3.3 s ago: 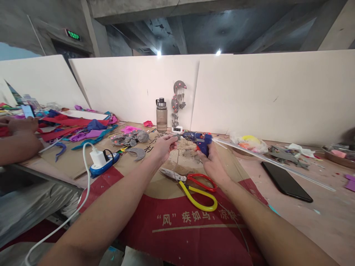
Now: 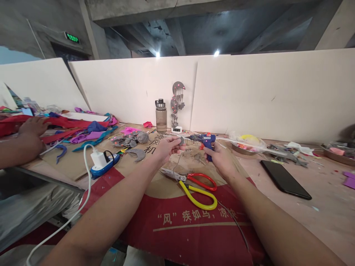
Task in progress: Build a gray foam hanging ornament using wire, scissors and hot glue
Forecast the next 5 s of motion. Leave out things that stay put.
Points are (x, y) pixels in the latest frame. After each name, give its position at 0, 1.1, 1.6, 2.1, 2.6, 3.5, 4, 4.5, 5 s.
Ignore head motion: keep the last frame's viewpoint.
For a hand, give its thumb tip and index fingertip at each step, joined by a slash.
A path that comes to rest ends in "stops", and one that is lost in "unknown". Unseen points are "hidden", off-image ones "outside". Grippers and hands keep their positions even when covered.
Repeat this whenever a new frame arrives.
blue hot glue gun: (205, 140) (205, 151) (199, 154) stops
small gray foam piece: (181, 141) (179, 139) (185, 141) (194, 149) (194, 152) (192, 152) (192, 149) (192, 149) (191, 157)
left hand: (182, 140)/(181, 141) (178, 138)/(180, 140) (188, 144)/(185, 146) (194, 149)/(192, 151) (194, 152)/(191, 154) (196, 157)/(191, 156) (193, 148)/(189, 150) (194, 153)/(191, 154) (189, 162)/(186, 162)
right hand: (203, 147)/(206, 148) (202, 154)/(205, 157) (199, 147)/(196, 147) (196, 151)/(194, 152) (199, 151)/(198, 154) (194, 156)/(196, 160) (199, 148)/(197, 154) (196, 153)/(195, 155) (196, 149)/(198, 154)

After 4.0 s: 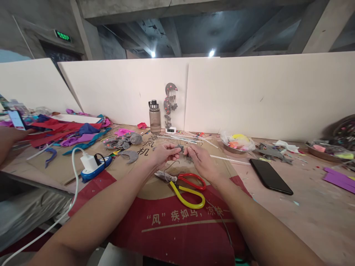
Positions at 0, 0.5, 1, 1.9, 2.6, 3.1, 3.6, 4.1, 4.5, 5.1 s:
small gray foam piece: (182, 150) (181, 151) (180, 158) (179, 171) (179, 171) (179, 171) (179, 171) (179, 171) (178, 169) (182, 154)
left hand: (183, 149)/(179, 151) (184, 154)/(182, 155) (180, 163)/(178, 162) (186, 156)/(181, 159) (184, 149)/(182, 154) (185, 152)/(184, 157) (184, 152)/(183, 156) (182, 153)/(180, 158) (175, 173)/(179, 169) (183, 156)/(180, 154)
right hand: (188, 149)/(187, 155) (186, 154)/(185, 156) (186, 151)/(188, 155) (183, 156)/(186, 151) (183, 150)/(182, 150) (187, 149)/(184, 151) (188, 149)/(186, 151) (191, 148)/(189, 155) (185, 161)/(184, 163) (186, 155)/(184, 156)

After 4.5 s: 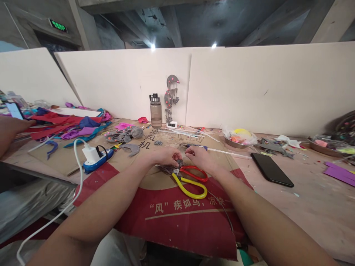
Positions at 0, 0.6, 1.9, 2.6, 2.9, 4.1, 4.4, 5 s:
small gray foam piece: (180, 162) (184, 146) (184, 145) (181, 142) (184, 143) (182, 139) (186, 143) (185, 145)
left hand: (177, 166)/(181, 162) (185, 148)/(182, 146) (186, 146)/(181, 143) (182, 143)/(177, 140) (184, 143)/(180, 142) (182, 139)/(179, 138) (186, 144)/(184, 142) (186, 145)/(183, 145)
right hand: (187, 154)/(185, 156) (188, 148)/(185, 149) (195, 145)/(192, 145) (199, 142)/(195, 143) (187, 143)/(186, 143) (190, 145)/(190, 140) (188, 144)/(189, 148) (192, 143)/(191, 141)

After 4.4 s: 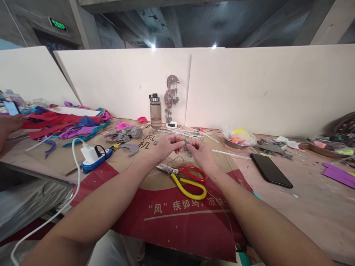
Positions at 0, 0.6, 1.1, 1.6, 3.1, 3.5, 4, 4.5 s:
small gray foam piece: (186, 143) (184, 145) (184, 145) (183, 144) (196, 136) (189, 141) (187, 141) (186, 143)
left hand: (186, 144)/(184, 142) (185, 145)/(182, 145) (187, 146)/(184, 146) (185, 143)/(181, 144) (186, 147)/(185, 150) (189, 145)/(187, 151) (187, 144)/(183, 149) (187, 144)/(182, 149)
right hand: (187, 144)/(188, 148) (192, 143)/(191, 142) (190, 146)/(189, 148) (193, 141)/(192, 140) (198, 135)/(200, 141) (191, 139)/(193, 143) (189, 143)/(186, 141) (188, 143)/(186, 145)

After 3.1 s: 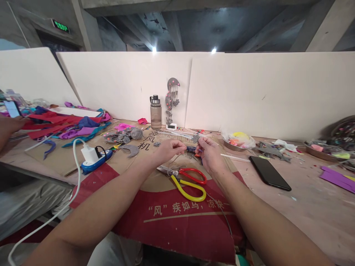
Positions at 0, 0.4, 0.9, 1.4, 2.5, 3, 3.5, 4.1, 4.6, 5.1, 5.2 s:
small gray foam piece: (196, 138) (189, 143) (187, 143) (186, 145) (184, 142) (185, 145) (185, 146) (181, 144) (158, 145) stops
long thin gray wire: (220, 208) (220, 207) (219, 207) (219, 206) (219, 206) (219, 206) (219, 206) (221, 208) (211, 200) stops
left hand: (186, 149)/(185, 152) (189, 147)/(187, 153) (187, 146)/(183, 151) (187, 146)/(182, 151) (183, 142)/(179, 146) (187, 145)/(183, 149) (187, 144)/(183, 149) (182, 145)/(180, 146) (162, 132)/(159, 133) (160, 146)/(159, 146) (158, 145)/(157, 143)
right hand: (198, 137)/(200, 143) (191, 141)/(193, 145) (189, 145)/(186, 143) (188, 145)/(186, 147) (190, 143)/(188, 146) (186, 147)/(187, 150) (188, 145)/(186, 146) (177, 151)/(180, 142) (186, 146)/(184, 149) (194, 143)/(193, 141) (194, 142)/(194, 140)

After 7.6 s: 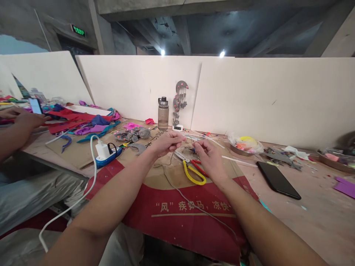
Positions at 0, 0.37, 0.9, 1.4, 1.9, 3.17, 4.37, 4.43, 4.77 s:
long thin gray wire: (183, 196) (185, 197) (184, 195) (186, 197) (198, 195) (199, 194) (200, 195) (200, 195) (203, 197)
left hand: (185, 137)/(185, 141) (192, 147)/(186, 153) (186, 139)/(183, 144) (177, 132)/(178, 127) (178, 130)/(179, 126) (186, 138)/(188, 131) (196, 155)/(193, 161) (194, 156)/(192, 161) (194, 142)/(195, 141)
right hand: (197, 144)/(194, 147) (200, 143)/(196, 142) (195, 145)/(194, 149) (197, 148)/(195, 151) (189, 161)/(188, 157) unknown

